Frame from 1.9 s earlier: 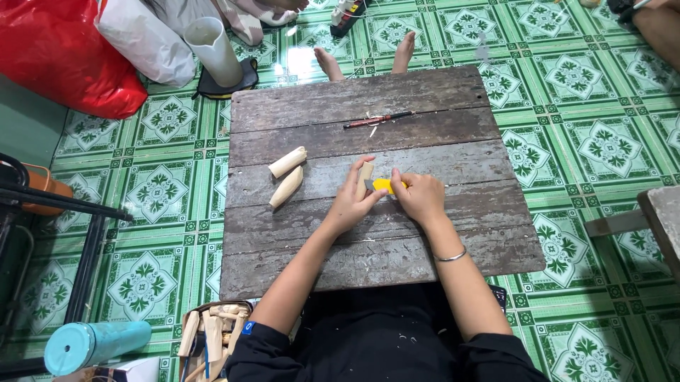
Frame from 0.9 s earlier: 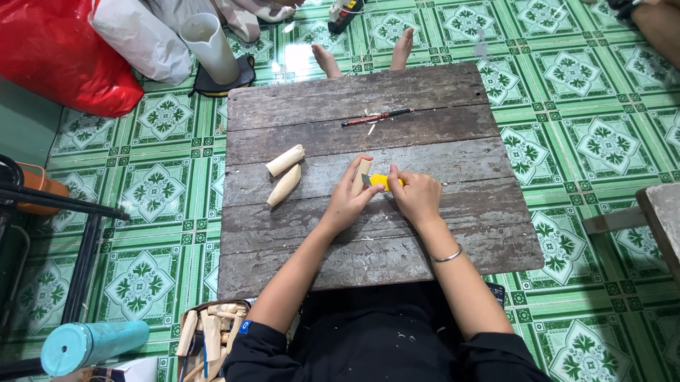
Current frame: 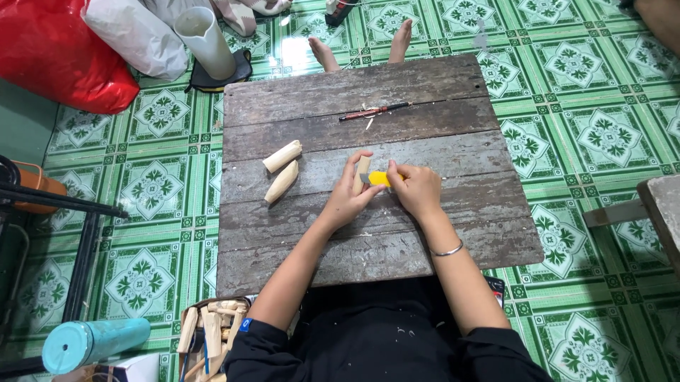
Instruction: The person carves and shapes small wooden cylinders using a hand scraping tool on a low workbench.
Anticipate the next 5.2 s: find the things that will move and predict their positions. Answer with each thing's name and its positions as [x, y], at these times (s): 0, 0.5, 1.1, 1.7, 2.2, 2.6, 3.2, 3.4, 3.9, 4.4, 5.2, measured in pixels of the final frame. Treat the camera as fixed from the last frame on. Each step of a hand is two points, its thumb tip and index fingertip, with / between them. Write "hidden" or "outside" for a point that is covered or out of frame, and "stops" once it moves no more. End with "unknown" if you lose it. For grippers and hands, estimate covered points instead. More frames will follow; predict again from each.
left hand: [382, 187]/[371, 152] [382, 190]/[371, 160] [382, 188]/[370, 157] [386, 190]/[376, 166] [385, 186]/[373, 173] [387, 182]/[374, 169] [387, 184]/[376, 175] [386, 182]/[373, 177] [389, 191]/[376, 161] stops

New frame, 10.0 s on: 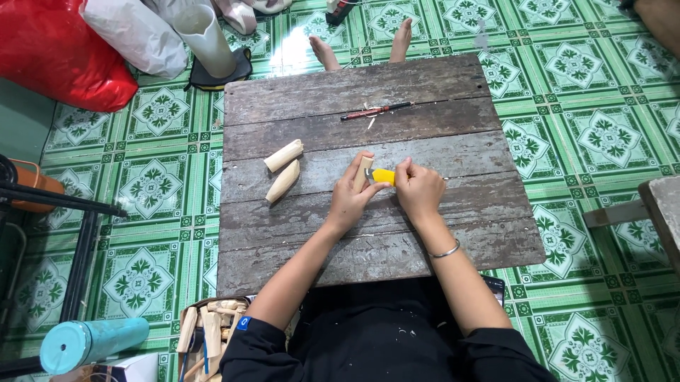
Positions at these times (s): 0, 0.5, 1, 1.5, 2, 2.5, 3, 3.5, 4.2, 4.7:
left hand: [390, 185]/[374, 153] [393, 186]/[375, 145] [392, 185]/[381, 158] [392, 182]/[377, 155] [390, 180]/[371, 148] [392, 186]/[380, 152] [394, 188]/[380, 156] [394, 184]/[377, 150] [354, 163]/[368, 156] [387, 189]/[370, 145]
right hand: [405, 160]/[405, 185] [400, 162]/[408, 188] [404, 159]/[408, 187] [404, 158]/[405, 186] [408, 153]/[403, 185] [400, 163]/[406, 191] [404, 160]/[408, 189] [404, 158]/[403, 189] [388, 169]/[398, 190] [391, 167]/[399, 190]

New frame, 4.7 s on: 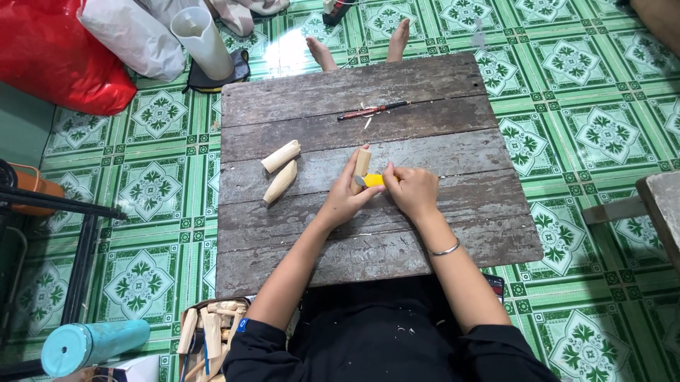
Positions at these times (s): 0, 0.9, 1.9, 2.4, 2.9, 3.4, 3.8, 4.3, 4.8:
yellow utility knife: [377, 180] [381, 173] [388, 172] [379, 181] [385, 176] [378, 183] stops
left hand: [384, 188]/[366, 144] [384, 182]/[366, 145] [390, 190]/[363, 140] [383, 190]/[365, 136] [385, 192]/[355, 137] [380, 191]/[358, 133] [381, 194]/[367, 145] stops

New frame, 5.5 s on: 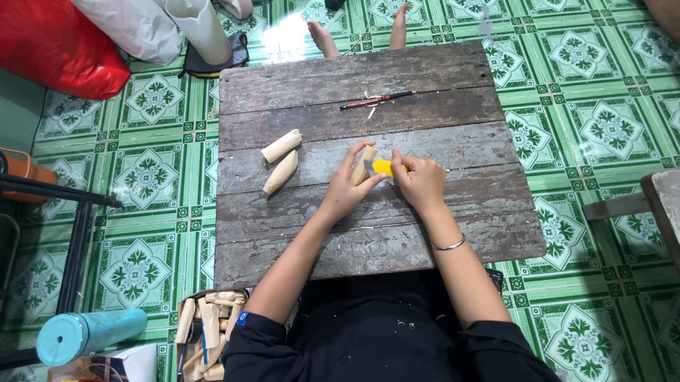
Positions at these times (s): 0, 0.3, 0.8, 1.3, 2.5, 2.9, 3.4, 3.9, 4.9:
pale wooden cylinder: [362, 166] [358, 163] [353, 157] [352, 159] [350, 159] [348, 156] [345, 156] [349, 158] [353, 155]
left hand: [386, 177]/[374, 140] [383, 168]/[370, 139] [375, 164]/[360, 137] [372, 164]/[362, 134] [375, 162]/[362, 132] [373, 160]/[360, 135] [371, 159]/[357, 133] [372, 164]/[365, 141] [372, 163]/[364, 136]
right hand: [394, 154]/[400, 177] [394, 148]/[398, 173] [383, 165]/[386, 147] [374, 177]/[376, 157] [378, 174]/[378, 153] [378, 174]/[378, 152] [377, 173]/[378, 149] [378, 177]/[378, 153] [382, 176]/[381, 153]

